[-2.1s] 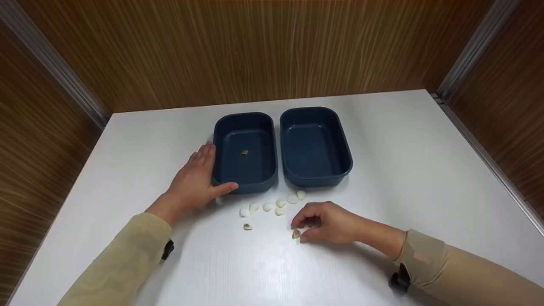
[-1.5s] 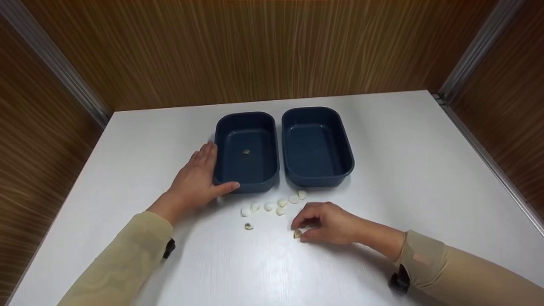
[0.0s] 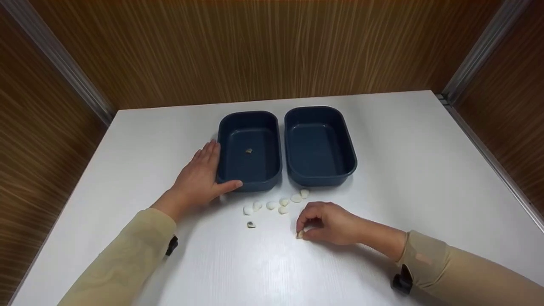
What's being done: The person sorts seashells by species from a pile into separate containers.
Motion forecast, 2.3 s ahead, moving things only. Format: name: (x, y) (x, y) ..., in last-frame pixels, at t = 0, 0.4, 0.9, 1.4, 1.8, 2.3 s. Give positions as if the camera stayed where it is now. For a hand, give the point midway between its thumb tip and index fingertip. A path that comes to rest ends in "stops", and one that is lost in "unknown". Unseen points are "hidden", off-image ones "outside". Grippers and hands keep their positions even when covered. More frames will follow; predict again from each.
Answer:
tan seashell: (300, 235) (300, 234) (298, 232) (298, 230) (296, 220) (278, 173)
right hand: (306, 232) (307, 233) (304, 231) (304, 229) (302, 220) (285, 173)

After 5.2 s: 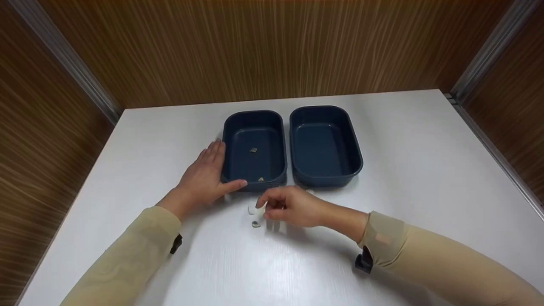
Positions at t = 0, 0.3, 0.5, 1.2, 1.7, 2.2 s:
right hand: (267, 210) (264, 221) (262, 227) (261, 224) (261, 226) (263, 229)

